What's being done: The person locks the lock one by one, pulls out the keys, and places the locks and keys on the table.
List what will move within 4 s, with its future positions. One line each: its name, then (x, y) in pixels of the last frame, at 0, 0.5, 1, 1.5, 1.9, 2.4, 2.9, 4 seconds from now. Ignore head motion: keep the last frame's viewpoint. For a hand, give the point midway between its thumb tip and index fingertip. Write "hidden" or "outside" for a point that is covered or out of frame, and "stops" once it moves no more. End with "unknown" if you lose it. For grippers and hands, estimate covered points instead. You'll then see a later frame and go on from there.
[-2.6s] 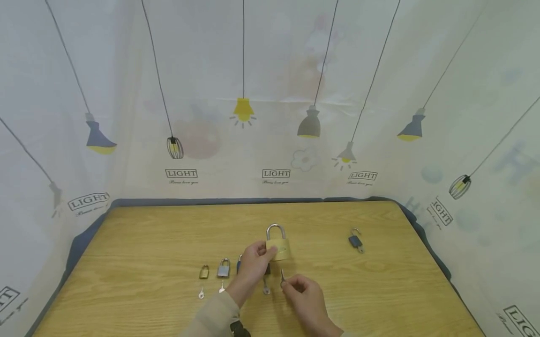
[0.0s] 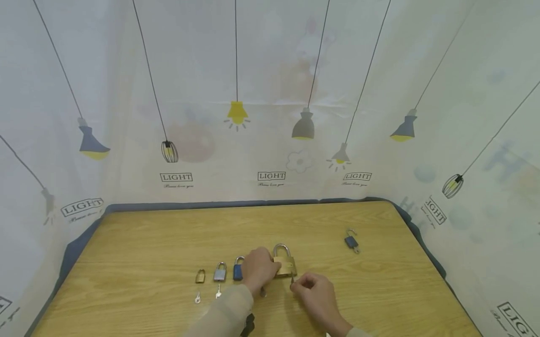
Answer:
silver key for brass padlock: (293, 280) (290, 281) (289, 280) (287, 283) (286, 287) (287, 290) stops
left hand: (275, 262) (275, 262) (273, 257) (260, 258) (257, 259) (258, 261) (259, 263) (274, 264)
right hand: (292, 281) (289, 282) (289, 280) (288, 284) (288, 287) (290, 287) (290, 285) (334, 248)

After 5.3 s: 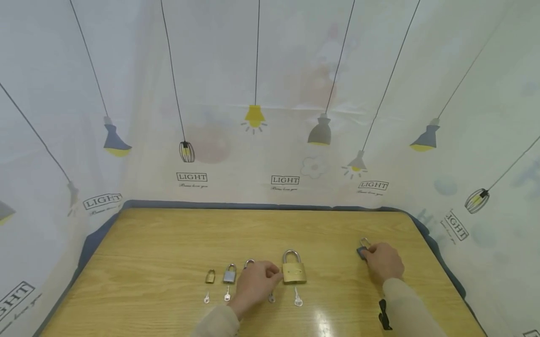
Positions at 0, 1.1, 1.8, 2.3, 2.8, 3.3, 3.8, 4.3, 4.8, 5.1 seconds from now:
dark blue padlock: (363, 251) (358, 250) (319, 259) (300, 266) (299, 265) (296, 268) (292, 267) stops
left hand: (282, 270) (279, 268) (282, 255) (295, 247) (304, 248) (303, 247) (294, 246) (288, 249) stops
right hand: (362, 248) (353, 248) (317, 257) (298, 262) (293, 264) (291, 261) (290, 262) stops

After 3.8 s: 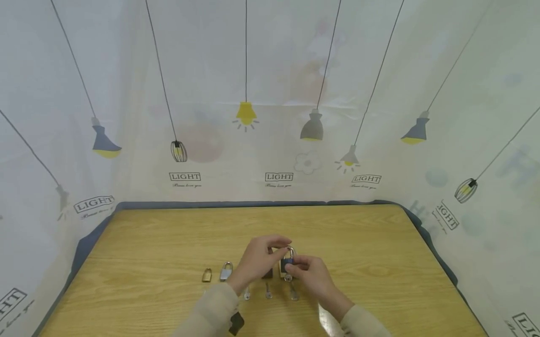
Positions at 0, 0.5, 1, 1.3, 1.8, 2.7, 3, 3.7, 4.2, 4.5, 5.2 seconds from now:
left hand: (289, 242) (283, 245) (284, 246) (284, 247) (284, 249) (283, 252) (284, 251) (281, 263) (285, 269) (288, 270) (289, 272)

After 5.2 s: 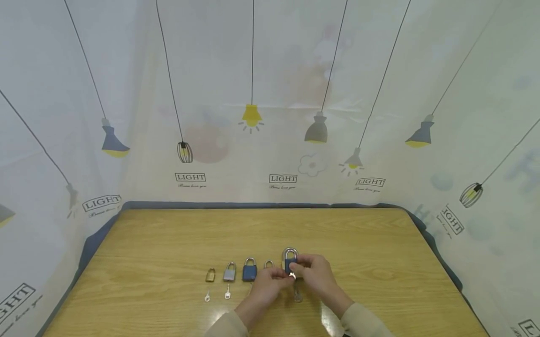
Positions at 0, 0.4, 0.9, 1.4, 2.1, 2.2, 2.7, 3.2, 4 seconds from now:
dark blue padlock: (290, 263) (290, 264) (289, 264) (291, 261) (294, 258) (296, 258) (310, 261) (320, 266) (320, 268)
silver key for blue padlock: (292, 275) (293, 276) (292, 277) (292, 283) (297, 284) (298, 285) (313, 290) (322, 294) (323, 290)
left hand: (293, 273) (293, 273) (292, 275) (292, 279) (298, 284) (300, 286) (311, 291) (320, 293) (322, 292)
right hand: (290, 258) (290, 258) (289, 260) (290, 257) (294, 252) (295, 252) (311, 254) (320, 260) (321, 263)

